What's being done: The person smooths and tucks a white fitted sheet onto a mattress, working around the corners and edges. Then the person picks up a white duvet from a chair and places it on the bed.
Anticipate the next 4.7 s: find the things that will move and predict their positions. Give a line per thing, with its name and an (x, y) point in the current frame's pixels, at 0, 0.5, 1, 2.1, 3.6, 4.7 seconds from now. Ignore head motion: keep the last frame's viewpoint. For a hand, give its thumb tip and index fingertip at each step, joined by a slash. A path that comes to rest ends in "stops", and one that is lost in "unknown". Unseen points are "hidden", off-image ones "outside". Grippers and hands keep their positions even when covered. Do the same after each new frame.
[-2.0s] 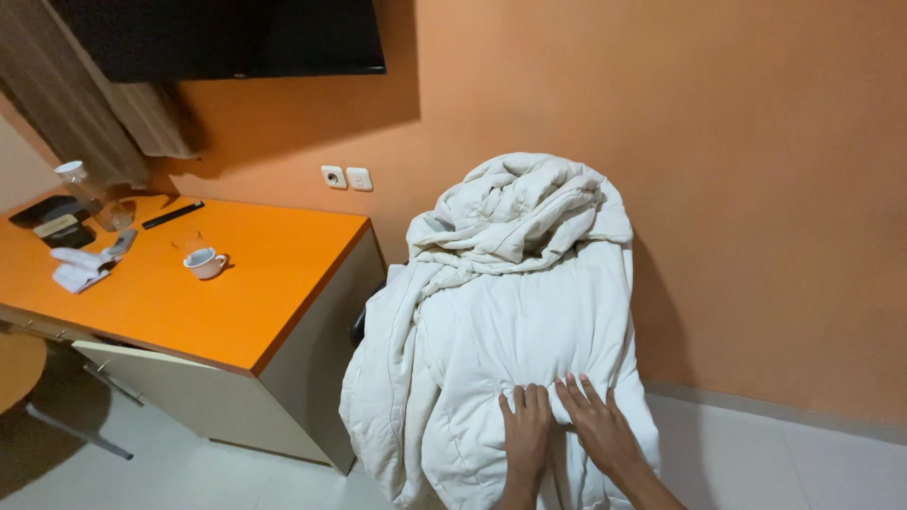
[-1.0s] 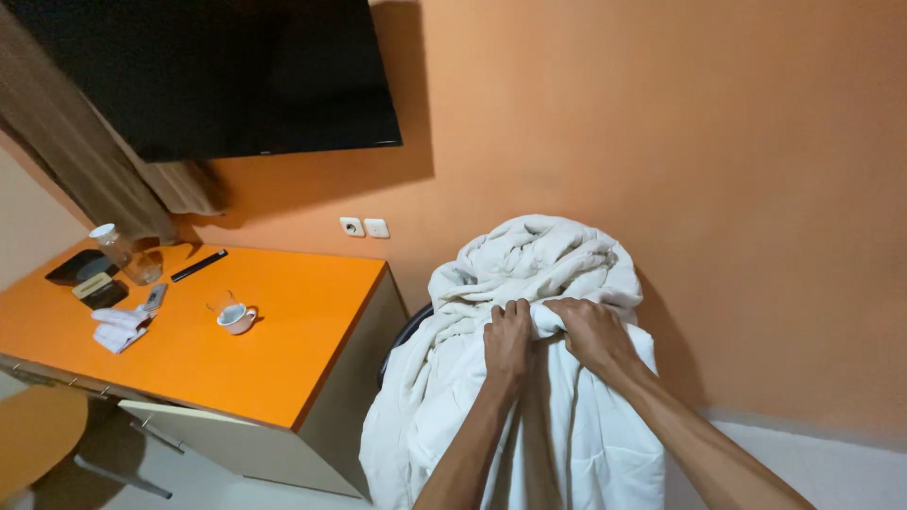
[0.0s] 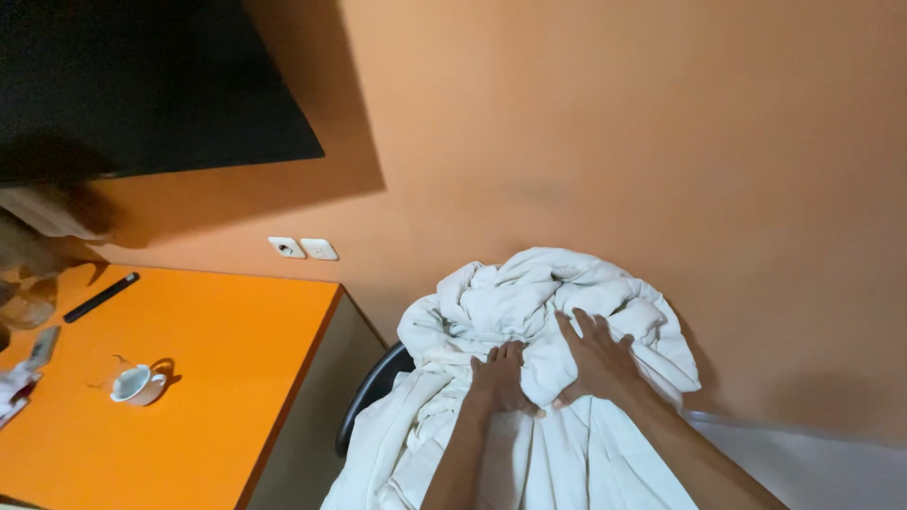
white duvet: (539, 390) (536, 397) (544, 405) (477, 454) outside hidden
left hand: (538, 415)/(516, 348) (534, 445)/(524, 373) (538, 466)/(533, 390) (426, 423)/(427, 365) outside unknown
right hand: (563, 415)/(560, 314) (559, 435)/(548, 345) (567, 455)/(555, 376) (464, 435)/(472, 373) outside unknown

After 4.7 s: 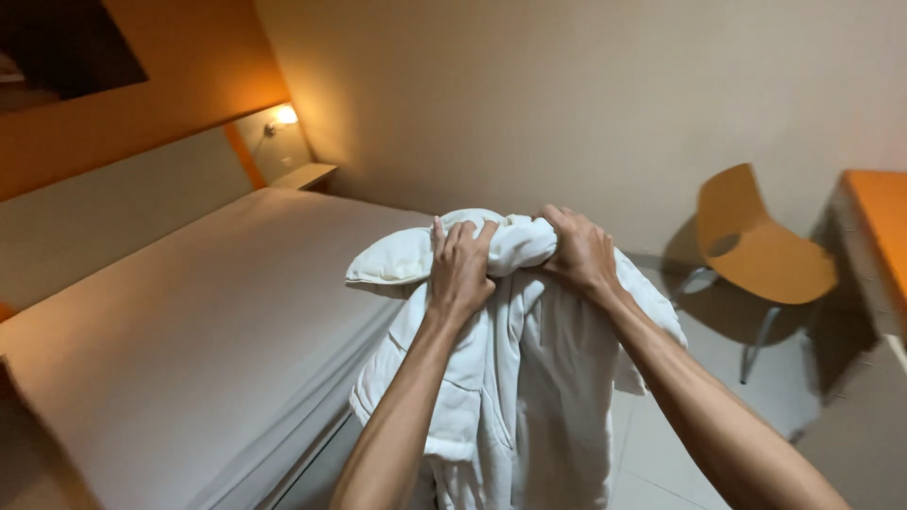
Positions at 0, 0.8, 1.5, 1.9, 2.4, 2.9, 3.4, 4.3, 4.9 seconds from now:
white duvet: (513, 347) (378, 332) (311, 275) (276, 258) (246, 233) (248, 247) (255, 299) (282, 313) (282, 313)
left hand: (480, 273)/(494, 227) (318, 272)/(316, 230) (264, 211)/(266, 179) (222, 198)/(223, 168) (199, 175)/(198, 150) (210, 197)/(206, 178) (221, 257)/(207, 241) (218, 263)/(199, 247) (216, 270)/(197, 250)
right hand: (526, 258)/(537, 219) (355, 253)/(353, 213) (306, 198)/(287, 170) (261, 181)/(243, 156) (234, 163)/(217, 141) (237, 190)/(222, 170) (233, 254)/(230, 229) (242, 255)/(247, 230) (248, 252)/(254, 226)

